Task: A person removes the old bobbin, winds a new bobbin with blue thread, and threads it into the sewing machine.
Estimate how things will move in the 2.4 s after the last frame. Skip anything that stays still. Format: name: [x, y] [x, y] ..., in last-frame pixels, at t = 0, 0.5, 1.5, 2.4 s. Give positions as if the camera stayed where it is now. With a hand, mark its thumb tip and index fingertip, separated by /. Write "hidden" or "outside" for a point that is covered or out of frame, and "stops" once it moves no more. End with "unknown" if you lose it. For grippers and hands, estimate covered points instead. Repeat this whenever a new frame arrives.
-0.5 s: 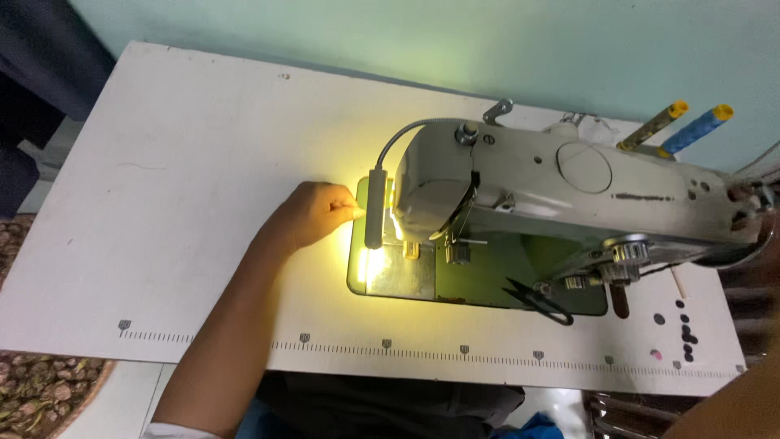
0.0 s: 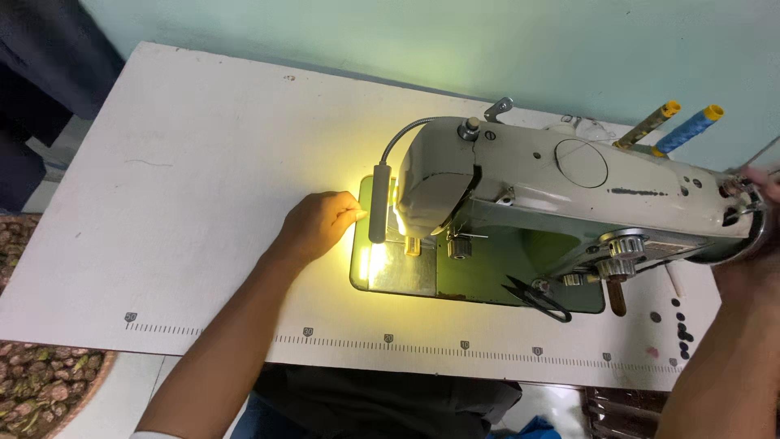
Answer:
thin sewing thread: [368, 216] [369, 221] [424, 275] [417, 250]
left hand: [361, 220]/[349, 225] [361, 225]/[351, 233] [413, 305]/[419, 304] [421, 363]/[427, 360]
right hand: [771, 192]/[758, 191] [765, 230]/[752, 213] [447, 210]/[445, 210] [427, 261]/[429, 268]

